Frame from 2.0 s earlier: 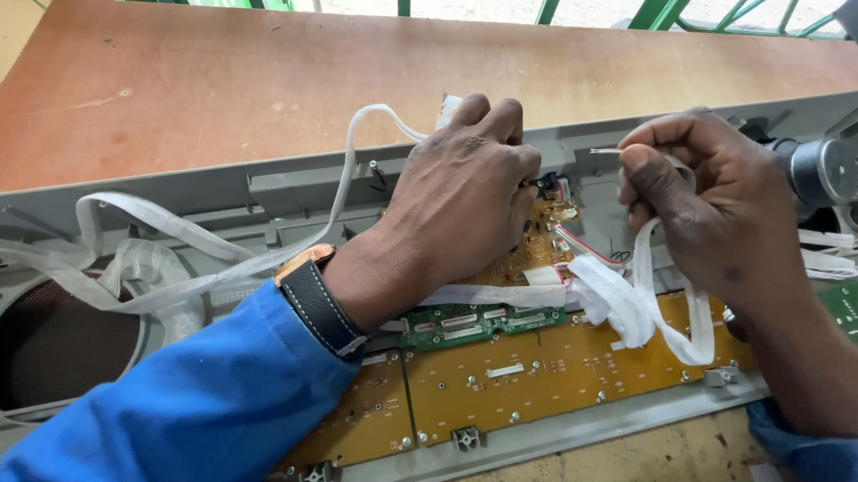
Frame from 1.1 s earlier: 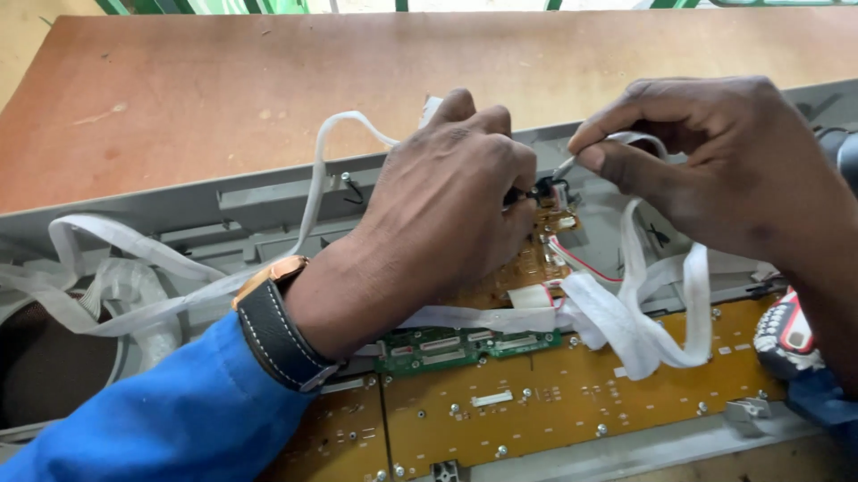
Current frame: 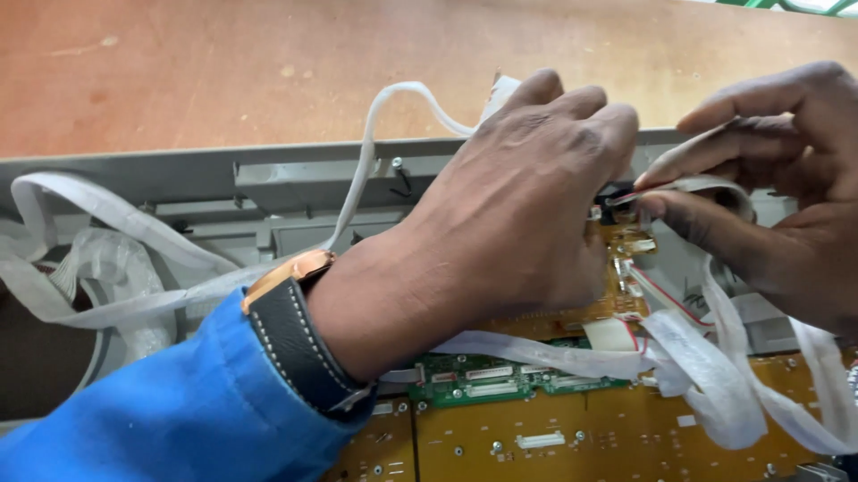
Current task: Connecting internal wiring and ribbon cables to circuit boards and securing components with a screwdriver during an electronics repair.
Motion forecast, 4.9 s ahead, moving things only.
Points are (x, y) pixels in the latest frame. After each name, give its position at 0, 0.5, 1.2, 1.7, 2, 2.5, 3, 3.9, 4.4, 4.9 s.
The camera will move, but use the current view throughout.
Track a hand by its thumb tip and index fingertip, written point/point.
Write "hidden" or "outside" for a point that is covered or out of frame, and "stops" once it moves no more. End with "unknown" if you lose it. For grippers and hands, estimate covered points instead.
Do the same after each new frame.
short white sleeved wire cable: (719, 297) (715, 300) (724, 313) (724, 321) (726, 318) (729, 322) (727, 321) (740, 333) (754, 306) (746, 290)
left hand: (582, 233)/(599, 186) (588, 237)/(603, 186) (602, 246)/(610, 190) (612, 251)/(615, 182) (616, 249)/(616, 180) (597, 242)/(611, 185) (584, 219)/(606, 197) (594, 230)/(602, 200) (599, 232)/(584, 221) (584, 217)/(595, 215)
right hand: (637, 202)/(699, 117) (634, 208)/(687, 128) (628, 207)/(659, 150) (621, 205)/(640, 159) (627, 204)/(641, 169) (626, 205)/(634, 174) (620, 213)/(625, 179) (629, 223)/(628, 193) (664, 210)/(681, 186) (708, 218)/(722, 170)

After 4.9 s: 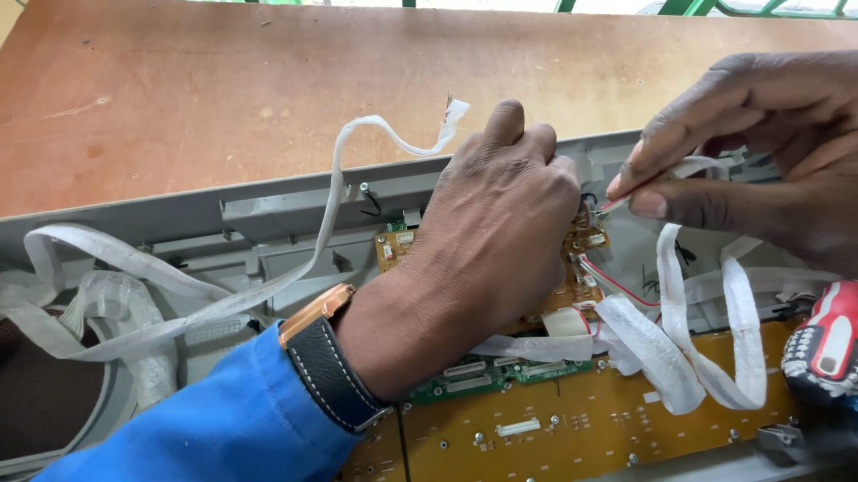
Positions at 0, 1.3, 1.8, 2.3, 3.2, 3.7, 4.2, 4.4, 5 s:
short white sleeved wire cable: (669, 268) (624, 241) (635, 274) (638, 280) (626, 291) (626, 307) (643, 321) (656, 331) (533, 223)
long white sleeved speaker wire: (221, 308) (221, 308) (221, 308) (221, 308) (221, 308) (221, 308) (221, 308) (221, 308) (117, 336)
left hand: (534, 217)/(544, 214) (577, 168)/(556, 198) (549, 108)/(539, 134) (557, 131)/(548, 157) (562, 142)/(550, 162) (554, 118)/(537, 143) (493, 14)/(525, 55) outside/(360, 10) (324, 206)/(326, 183)
right hand: (630, 207)/(635, 164) (647, 157)/(640, 130) (596, 206)/(602, 188) (591, 207)/(601, 194) (574, 214)/(582, 199) (549, 224)/(561, 212) (548, 224)/(554, 209) (553, 213)/(557, 203) (498, 183)/(482, 90)

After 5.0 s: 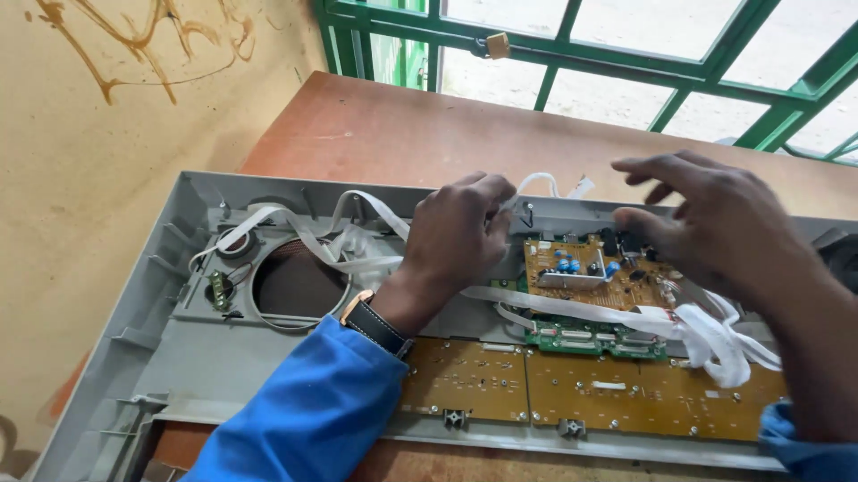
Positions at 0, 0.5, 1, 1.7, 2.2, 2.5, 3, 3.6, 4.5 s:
long white sleeved speaker wire: (375, 264) (341, 254) (350, 254) (306, 284) (319, 284) stops
left hand: (507, 217)/(512, 204) (458, 162)/(463, 148) (549, 244)/(562, 207) (529, 220)/(528, 230) (530, 213)/(518, 225) (533, 218)/(524, 226) (545, 242)/(512, 247) (534, 258)/(529, 272) (533, 246)/(510, 245)
right hand: (619, 224)/(615, 171) (568, 203)/(568, 201) (563, 227)/(570, 263) (551, 262)/(547, 279) (582, 250)/(569, 240) (566, 259)/(562, 253) (553, 273)/(545, 275) (561, 291)/(565, 304) (540, 266)/(542, 274)

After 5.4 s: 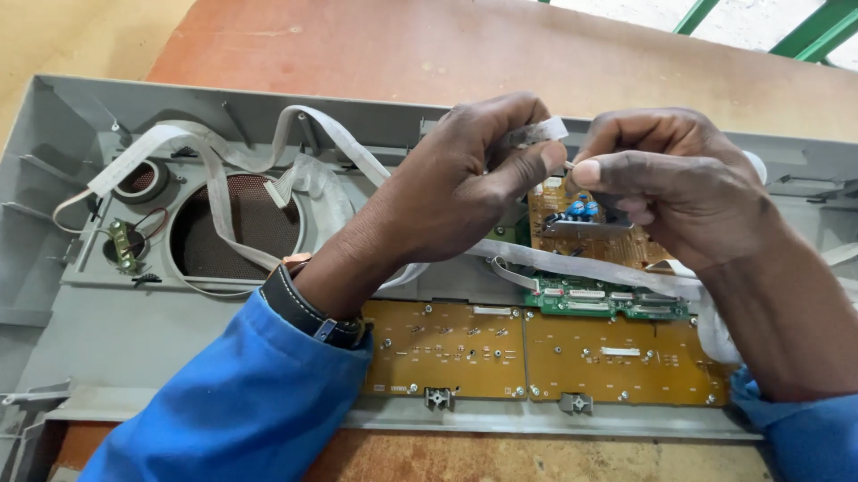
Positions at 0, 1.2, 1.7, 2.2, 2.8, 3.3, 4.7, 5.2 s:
long white sleeved speaker wire: (264, 260) (258, 262) (264, 266) (262, 266) (290, 264) (337, 253) (335, 244) (421, 286)
left hand: (565, 153)/(539, 175) (500, 121)/(483, 147) (523, 146)/(492, 166) (526, 148)/(494, 168) (536, 168)/(537, 145) (539, 176)/(550, 163) (550, 171)/(552, 163) (583, 157)/(586, 161)
right hand: (581, 176)/(587, 185) (541, 197)/(533, 184) (539, 196)/(532, 187) (543, 199)/(535, 175) (574, 164)/(565, 158) (587, 165)/(568, 157) (606, 152)/(590, 150) (604, 163)/(588, 162)

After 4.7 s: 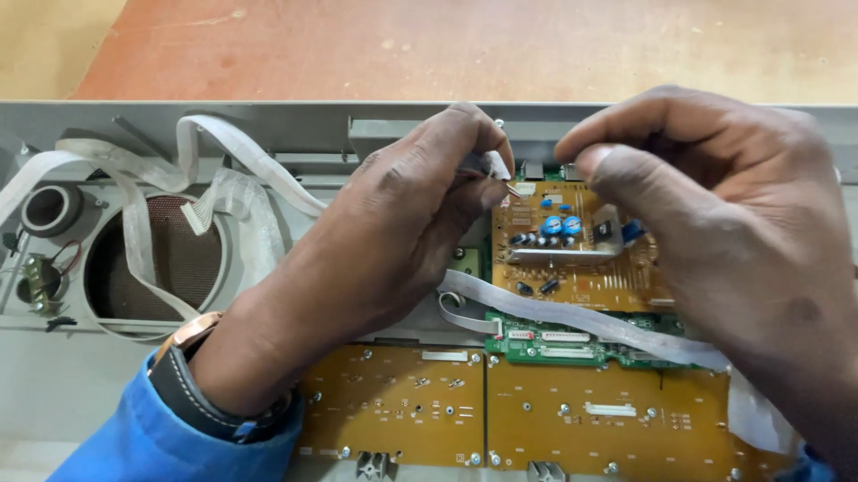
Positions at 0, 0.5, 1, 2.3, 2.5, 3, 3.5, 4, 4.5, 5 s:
long white sleeved speaker wire: (185, 311) (300, 361) (169, 310) (201, 318) (202, 320) (204, 320) (208, 321) (209, 322) (205, 321) (160, 313)
left hand: (497, 186)/(498, 175) (494, 189)/(520, 184) (497, 181)/(497, 177) (490, 200)/(502, 186) (481, 202)/(502, 188) (467, 203)/(504, 196) (471, 204)/(505, 198) (479, 202)/(502, 195) (464, 197)/(498, 198) (495, 203)/(485, 196)
right hand: (581, 153)/(561, 149) (574, 171)/(555, 168) (596, 141)/(592, 136) (558, 165)/(555, 175) (554, 168)/(551, 177) (553, 170)/(549, 179) (549, 178)/(551, 181) (567, 146)/(562, 154) (604, 109)/(589, 127) (624, 77)/(589, 125)

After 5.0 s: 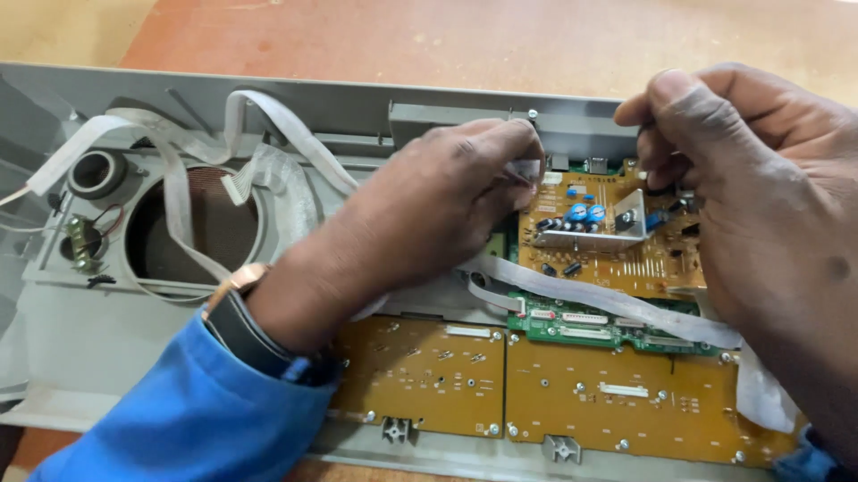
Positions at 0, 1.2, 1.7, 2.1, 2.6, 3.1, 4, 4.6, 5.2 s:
long white sleeved speaker wire: (214, 270) (257, 339) stops
long wide white wrapped ribbon cable: (308, 143) (378, 140) (357, 149) (302, 144) (345, 169) (347, 163) (508, 255) (504, 262) (614, 387)
left hand: (528, 189)/(520, 182) (335, 167)/(304, 130) (280, 151)/(278, 149) (413, 240)/(452, 141) (263, 139)/(259, 109) (263, 149)/(238, 136) (453, 302)/(443, 272) (451, 293)/(433, 268) (584, 446)/(595, 428)
right hand: (663, 74)/(625, 119) (468, 262)/(482, 257) (562, 227)/(571, 190) unknown

